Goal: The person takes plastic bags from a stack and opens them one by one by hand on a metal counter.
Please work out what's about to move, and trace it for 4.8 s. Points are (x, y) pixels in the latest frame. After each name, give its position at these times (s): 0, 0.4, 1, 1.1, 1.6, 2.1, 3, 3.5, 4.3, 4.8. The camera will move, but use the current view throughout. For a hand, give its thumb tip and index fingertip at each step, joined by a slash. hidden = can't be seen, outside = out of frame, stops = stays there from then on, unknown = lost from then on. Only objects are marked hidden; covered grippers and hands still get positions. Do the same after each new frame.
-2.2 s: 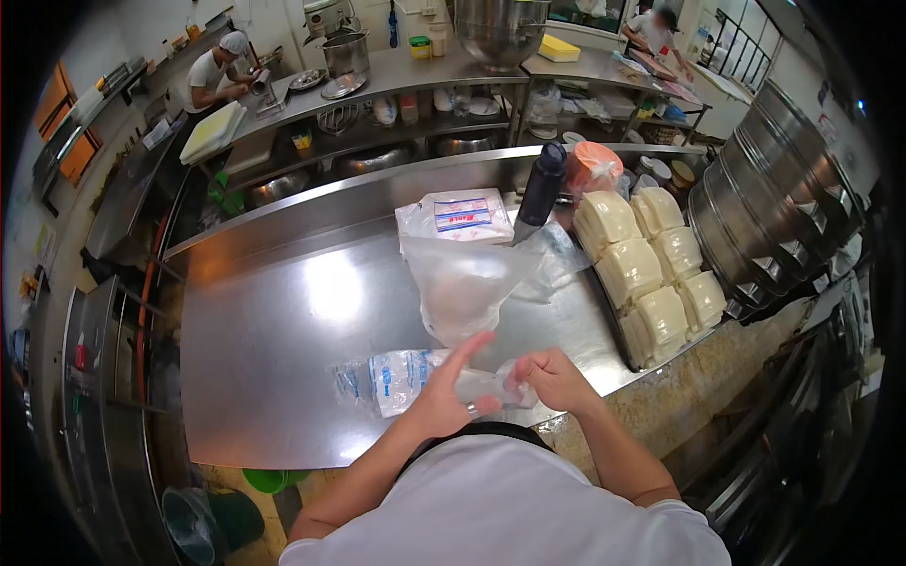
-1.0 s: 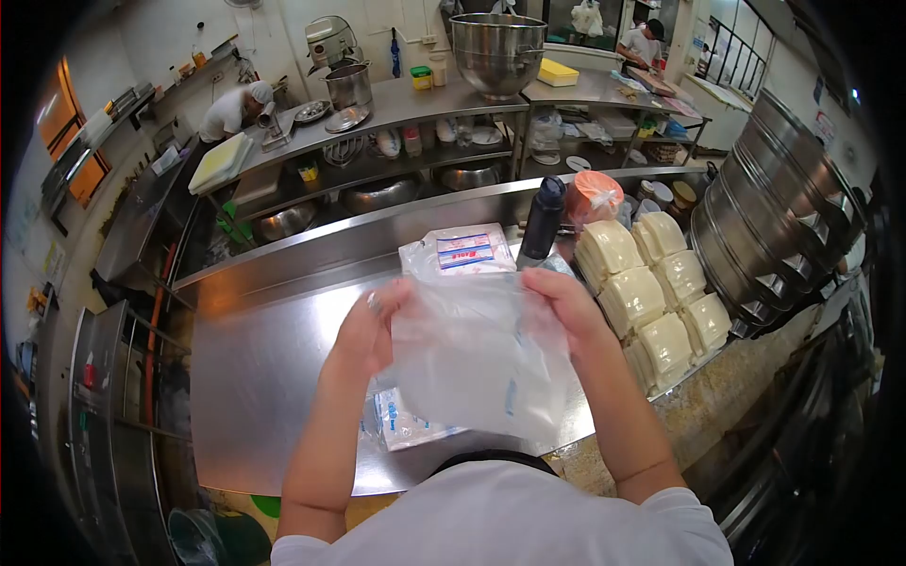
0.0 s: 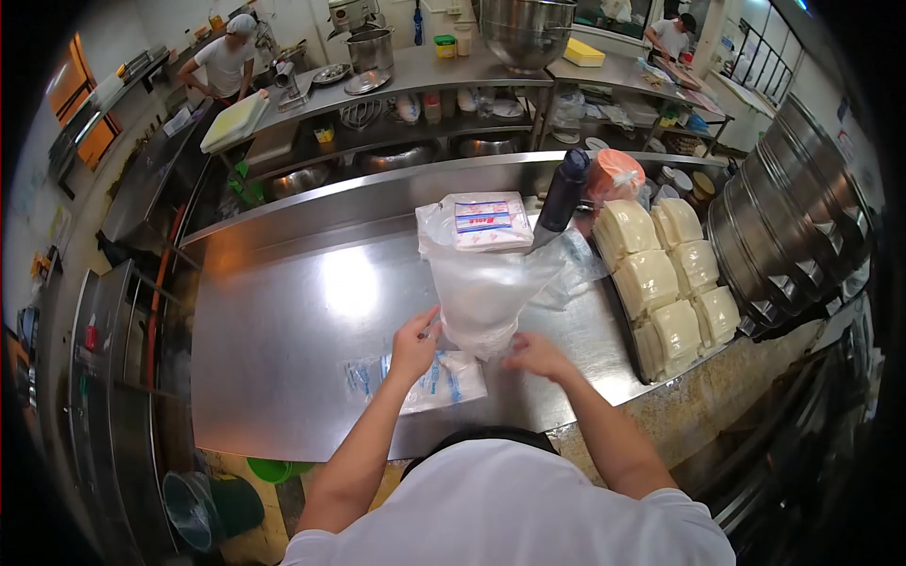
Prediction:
clear plastic bag: hidden (472, 386) (503, 400) (509, 400) (514, 391) (508, 325) (487, 296) stops
clear plastic bag: hidden hidden hidden hidden hidden hidden hidden (462, 386) (511, 392) (536, 399)
left hand: (439, 326)/(436, 309) (429, 386)/(419, 363) (497, 390)/(494, 365) (499, 382)/(498, 378) (506, 388)/(498, 391) (427, 252)/(445, 261) (451, 328)/(462, 310) (439, 327)/(437, 308) (500, 389)/(496, 366) (520, 381)/(511, 386)
right hand: (499, 362)/(508, 343) (488, 395)/(491, 395) (518, 390)/(517, 401) (528, 388)/(526, 398) (522, 365)/(520, 380) (570, 244)/(566, 263) (484, 343)/(487, 307) (483, 391)/(495, 392) (534, 379)/(528, 390) (534, 371)/(536, 381)

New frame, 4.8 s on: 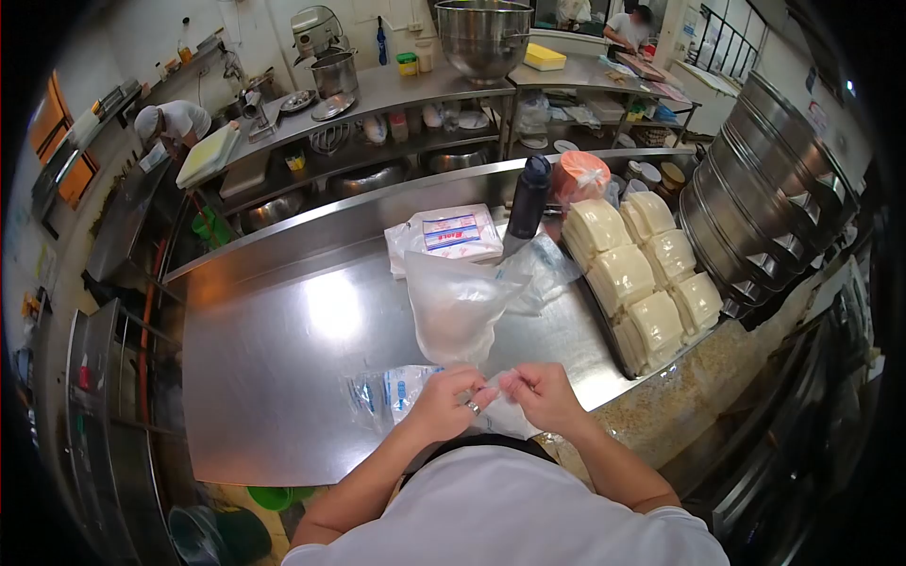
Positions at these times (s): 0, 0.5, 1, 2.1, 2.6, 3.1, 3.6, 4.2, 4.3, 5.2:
clear plastic bag: (503, 406) (490, 399) (467, 334) (454, 318) (458, 312) (458, 312) (458, 312) (458, 312) (458, 312) hidden
clear plastic bag: hidden hidden hidden hidden hidden (456, 395) (486, 394) (494, 408) (493, 402) (459, 320)
left hand: (490, 390)/(482, 396) (470, 380)/(468, 389) (381, 284)/(398, 298) (425, 341)/(430, 330) (412, 359)/(410, 347) (425, 398)/(414, 377) (431, 403)/(418, 381) (480, 380)/(479, 387) (479, 385)/(476, 391) (422, 274)/(427, 279)
right hand: (504, 379)/(508, 388) (504, 355)/(508, 378) (534, 258)/(531, 275) (474, 360)/(475, 318) (529, 449)/(530, 430) (472, 404)/(480, 402) (514, 382)/(512, 385) (495, 380)/(494, 377) (498, 372)/(498, 378) (497, 266)/(496, 276)

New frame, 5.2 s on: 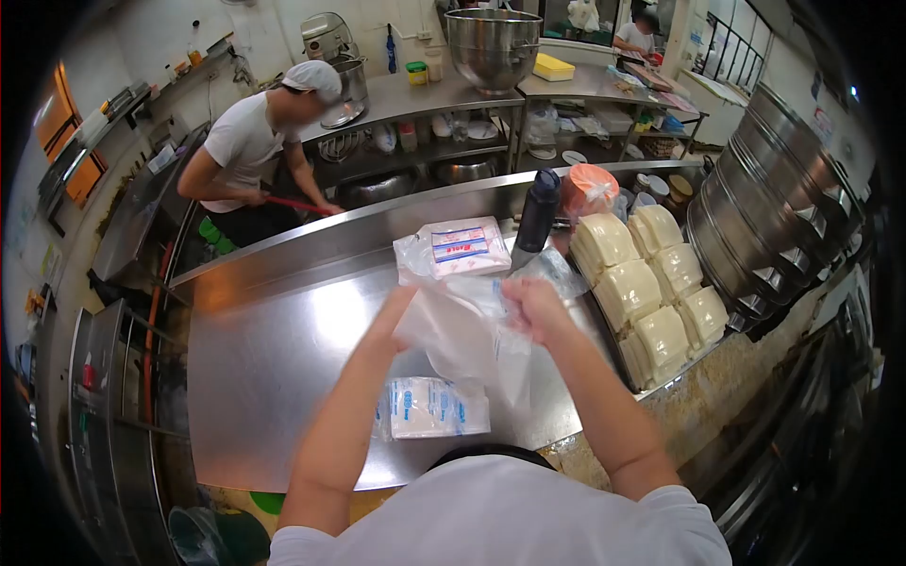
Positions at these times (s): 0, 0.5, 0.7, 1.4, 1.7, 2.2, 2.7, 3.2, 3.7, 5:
clear plastic bag: hidden hidden hidden (457, 410) (474, 415) (502, 429) (508, 422) (504, 404) (495, 408) (464, 324)
left hand: (431, 290)/(436, 295) (424, 330)/(426, 325) (437, 347)/(437, 338) (425, 385)/(418, 368) (432, 423)/(416, 396) (498, 420)/(496, 400) (499, 404)/(492, 417) (491, 394)/(481, 409) (497, 397)/(501, 391) (425, 336)/(425, 326)
right hand: (506, 282)/(505, 292) (503, 323)/(497, 302) (471, 364)/(470, 329) (475, 428)/(483, 419) (501, 415)/(506, 405) (513, 407)/(509, 417) (522, 385)/(523, 400) (520, 371)/(526, 393) (521, 357)/(526, 374) (505, 329)/(505, 303)

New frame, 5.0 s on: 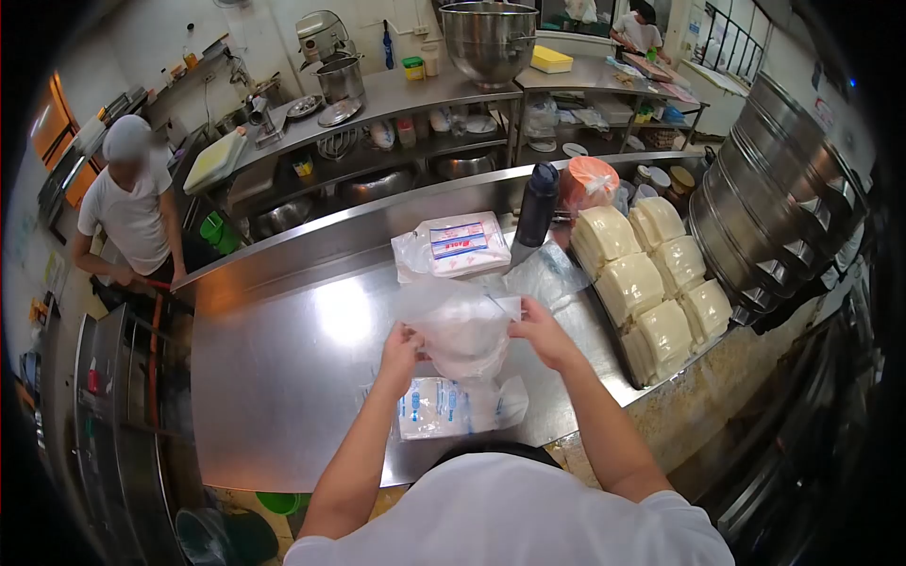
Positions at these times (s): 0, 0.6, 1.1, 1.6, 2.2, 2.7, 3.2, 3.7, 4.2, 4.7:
clear plastic bag: hidden (489, 409) (497, 423) (505, 406) (473, 328) (467, 334) (479, 323) stops
clear plastic bag: hidden hidden hidden hidden hidden hidden (474, 407) (501, 412) (509, 417) (509, 404)
left hand: (422, 335)/(423, 325) (437, 358)/(429, 351) (498, 414)/(487, 415) (471, 406)/(474, 402) (437, 329)/(441, 326) (446, 350)/(444, 342) (428, 379)/(424, 370) (453, 427)/(443, 396) (503, 407)/(500, 403) (497, 397)/(494, 406)
right hand: (503, 327)/(503, 301) (507, 391)/(511, 390) (506, 398)/(511, 407) (565, 314)/(554, 334) (497, 318)/(495, 303) (492, 374)/(499, 340) (492, 420)/(497, 419) (535, 401)/(532, 399) (534, 386)/(531, 395) (524, 387)/(524, 402)

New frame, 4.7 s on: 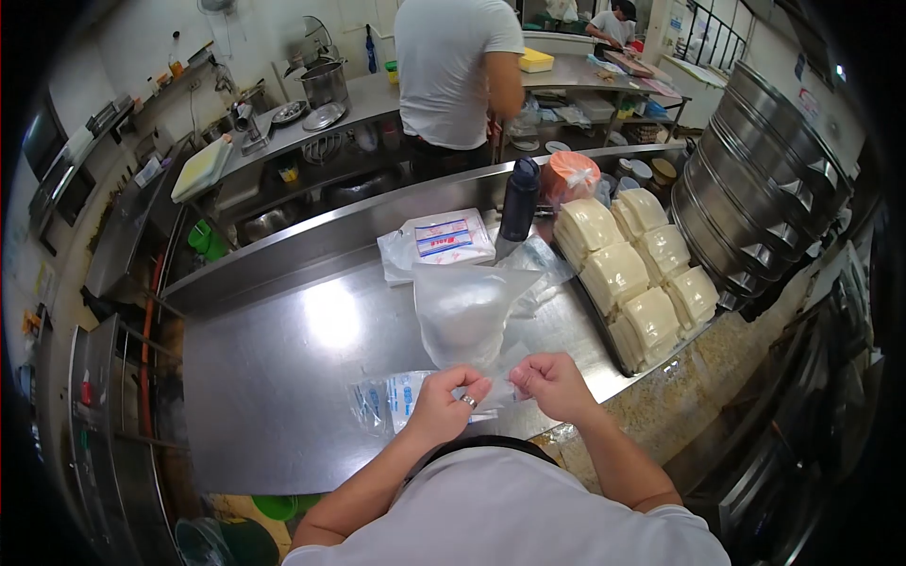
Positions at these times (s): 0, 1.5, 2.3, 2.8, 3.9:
clear plastic bag: (497, 386) (461, 315) stops
clear plastic bag: hidden hidden hidden (459, 398) (505, 398)
left hand: (485, 382)/(482, 390) (416, 321)/(418, 318) (432, 333)/(431, 325) (419, 358)/(414, 350) (489, 378)/(486, 383)
right hand: (511, 370)/(512, 386) (499, 315)/(495, 289) (457, 357)/(467, 314) (480, 406)/(482, 400) (503, 366)/(510, 379)

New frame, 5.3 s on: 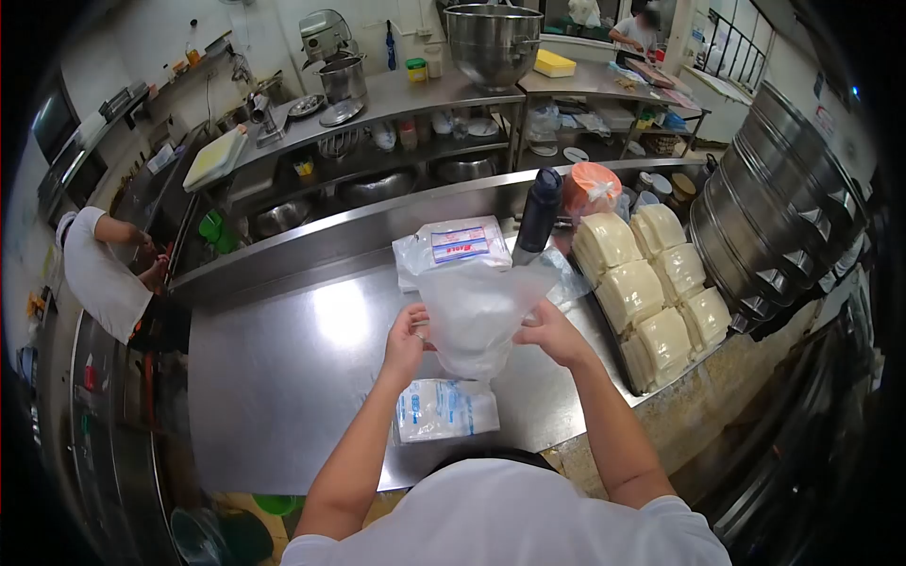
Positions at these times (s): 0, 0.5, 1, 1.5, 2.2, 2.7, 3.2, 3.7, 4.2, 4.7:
clear plastic bag: hidden hidden (479, 406) (507, 420) (520, 424) (507, 423) (504, 339) (487, 331) stops
left hand: (432, 326)/(434, 310) (443, 345)/(442, 339) (441, 421)/(428, 396) (503, 421)/(503, 396) (507, 408)/(502, 415) (486, 411)/(488, 413) (450, 271)/(453, 284) (457, 320)/(459, 319) (439, 344)/(439, 335) (437, 363)/(438, 352)
right hand: (507, 328)/(507, 297) (489, 403)/(499, 385) (502, 401)/(501, 408) (516, 398)/(523, 423) (518, 393)/(514, 404) (525, 372)/(518, 392) (517, 272)/(522, 288) (506, 319)/(505, 315) (487, 378)/(488, 340) (500, 406)/(510, 381)

